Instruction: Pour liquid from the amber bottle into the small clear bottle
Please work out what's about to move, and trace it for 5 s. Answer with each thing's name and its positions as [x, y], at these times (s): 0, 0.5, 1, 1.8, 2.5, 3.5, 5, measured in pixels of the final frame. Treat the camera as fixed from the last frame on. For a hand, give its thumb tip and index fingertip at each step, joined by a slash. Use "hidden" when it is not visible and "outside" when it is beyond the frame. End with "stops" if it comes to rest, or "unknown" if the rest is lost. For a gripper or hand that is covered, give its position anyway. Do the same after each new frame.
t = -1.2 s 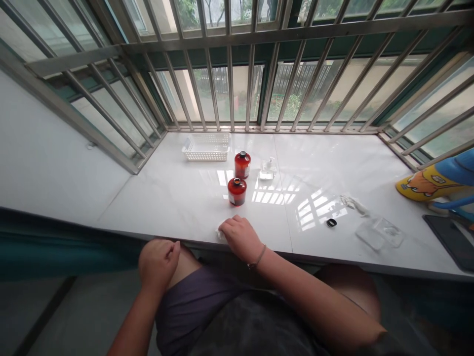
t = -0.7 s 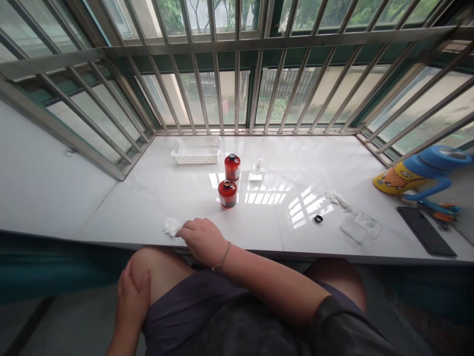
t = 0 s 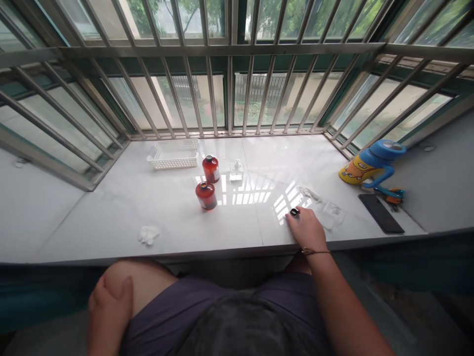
black bottle cap: [295, 212] [288, 218] [276, 240] [249, 245] [243, 250] [244, 250] [247, 253]
amber bottle: [206, 196] [206, 196] [205, 195] [230, 252] [232, 260] [234, 261] [236, 263]
left hand: [128, 273]/[100, 278] [164, 258]/[160, 249] [217, 199]/[197, 185] [236, 261]/[231, 231] [240, 272]/[235, 237] [242, 272]/[237, 237] [243, 275]/[240, 240]
right hand: [290, 214]/[295, 208] [284, 220]/[288, 212] [273, 242]/[277, 233] [247, 253]/[245, 240] [246, 258]/[236, 247] [245, 258]/[244, 248] [250, 263]/[250, 231]

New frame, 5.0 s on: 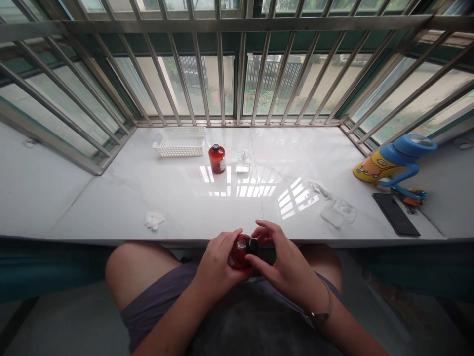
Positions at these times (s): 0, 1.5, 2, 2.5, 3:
black bottle cap: [253, 245] [255, 250] [253, 247] [253, 233] [249, 230]
amber bottle: [239, 253] [242, 255] [241, 254] [243, 242] [241, 240]
left hand: [246, 265]/[245, 231] [243, 264]/[246, 234] [245, 264]/[246, 235] [247, 249]/[244, 221] [247, 250]/[242, 220]
right hand: [254, 255]/[256, 223] [253, 258]/[250, 234] [255, 257]/[248, 233] [253, 240]/[251, 220] [253, 238]/[251, 230]

